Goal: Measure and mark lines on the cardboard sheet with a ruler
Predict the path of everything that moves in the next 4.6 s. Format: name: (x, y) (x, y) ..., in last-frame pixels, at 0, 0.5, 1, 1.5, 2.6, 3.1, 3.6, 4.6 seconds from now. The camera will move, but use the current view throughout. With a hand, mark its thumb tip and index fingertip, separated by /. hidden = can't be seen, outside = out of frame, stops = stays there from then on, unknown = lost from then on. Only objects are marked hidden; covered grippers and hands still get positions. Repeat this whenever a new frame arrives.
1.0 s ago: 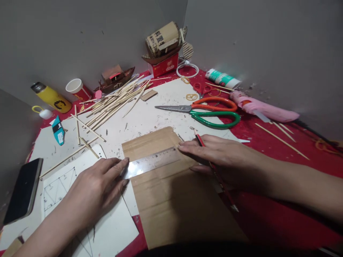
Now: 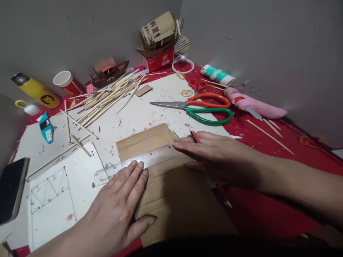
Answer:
clear plastic ruler: (136, 165) (136, 165) (135, 167) (134, 167) (130, 169) stops
red and black pencil: (209, 165) (216, 157) (261, 159) (261, 148) (148, 129) stops
left hand: (150, 215)/(149, 174) (155, 214)/(149, 168) (172, 212)/(148, 169) (176, 217)/(151, 168) (183, 217)/(156, 169) (182, 216)/(156, 171) stops
right hand: (187, 160)/(172, 148) (191, 147)/(173, 135) (225, 150)/(180, 136) (192, 148)/(183, 141) (128, 153)/(135, 159) (131, 154)/(137, 159) stops

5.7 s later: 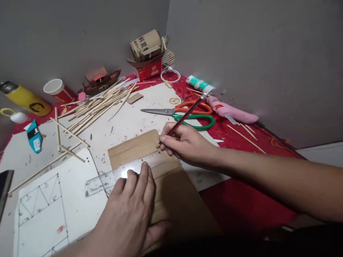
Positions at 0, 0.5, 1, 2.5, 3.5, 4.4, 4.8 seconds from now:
left hand: (167, 219)/(151, 174) (174, 224)/(160, 164) (173, 223)/(160, 162) (176, 225)/(159, 165) stops
right hand: (158, 140)/(163, 141) (163, 140)/(168, 144) (164, 142)/(168, 144) (161, 143)/(167, 146) stops

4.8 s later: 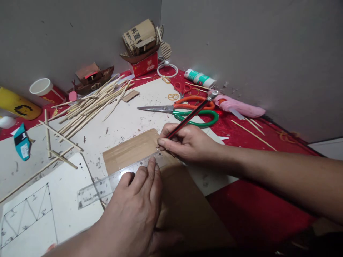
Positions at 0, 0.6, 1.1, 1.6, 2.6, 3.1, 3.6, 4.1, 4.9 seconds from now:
clear plastic ruler: (123, 178) (122, 179) (124, 177) (119, 178) (120, 152) (120, 152) (123, 154) (124, 155) (125, 160)
red and black pencil: (187, 119) (213, 151) (178, 161) (179, 160) (186, 142) (188, 144) (183, 152) stops
left hand: (181, 236)/(159, 168) (173, 224)/(158, 168) (104, 203)/(108, 178) (91, 191)/(100, 188) (98, 156)/(99, 153) (99, 158)/(103, 154) (100, 161)/(108, 157) (106, 172)/(111, 155) (105, 178)/(109, 164)
right hand: (158, 144)/(166, 146) (161, 141)/(153, 141) (161, 144)/(148, 145) (160, 144)/(149, 144) (165, 129)/(158, 128) (164, 130)/(158, 128) (161, 137)/(155, 135) (161, 140)/(154, 138) (162, 140)/(155, 138)

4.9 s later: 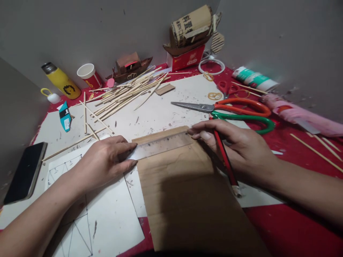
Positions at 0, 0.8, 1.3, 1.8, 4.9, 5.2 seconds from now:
clear plastic ruler: (154, 148) (151, 147) (146, 137) (142, 183) (205, 154) (219, 190)
red and black pencil: (223, 153) (223, 154) (222, 153) (221, 154) outside hidden
left hand: (134, 159)/(138, 148) (134, 162)/(136, 150) (135, 150)/(125, 166) (150, 208)/(138, 213) (152, 236)/(152, 187) (156, 221)/(180, 196)
right hand: (201, 136)/(192, 132) (202, 135)/(193, 133) (200, 134)/(192, 134) (200, 135)/(192, 135) (234, 126)/(235, 139) (254, 176)/(242, 180)

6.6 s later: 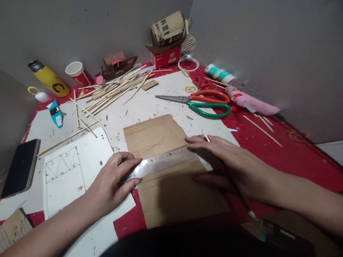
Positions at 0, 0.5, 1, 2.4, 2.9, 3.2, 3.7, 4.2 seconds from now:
clear plastic ruler: (157, 163) (150, 158) (142, 147) stops
red and black pencil: (228, 175) (214, 183) (198, 167) (209, 152) (208, 152) (213, 147) (244, 141) (251, 123)
left hand: (137, 177)/(144, 161) (134, 171)/(142, 158) (126, 158)/(132, 148) (127, 172)/(137, 156) (146, 194)/(144, 163) (143, 190)/(143, 161) (143, 189)/(146, 155) (141, 186)/(145, 157)
right hand: (197, 173)/(188, 150) (188, 179)/(183, 149) (176, 166)/(174, 137) (181, 144)/(172, 136) (180, 145)/(171, 138) (181, 141)/(175, 134) (193, 119)/(181, 117) (193, 120)/(175, 124)

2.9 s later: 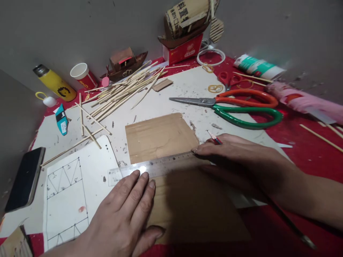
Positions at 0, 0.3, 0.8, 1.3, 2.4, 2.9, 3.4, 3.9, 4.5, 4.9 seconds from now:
red and black pencil: (256, 186) (266, 181) (335, 180) outside (337, 163) (332, 164) (336, 167) (321, 140) (289, 127) (279, 122)
left hand: (158, 228)/(155, 186) (155, 221)/(155, 182) (155, 219)/(159, 177) (152, 214)/(158, 178) (183, 243)/(173, 179) (184, 239)/(173, 179) (182, 239)/(175, 175) (184, 238)/(175, 176) (179, 235)/(174, 177) (167, 229)/(175, 174)
right hand: (205, 165)/(193, 157) (207, 161)/(199, 152) (227, 133)/(207, 128) (232, 137)/(199, 138) (225, 141)/(196, 136) (222, 141)/(195, 135) (227, 143)/(197, 137) (215, 134)/(207, 138) (208, 141)/(208, 136) (213, 141)/(215, 137)

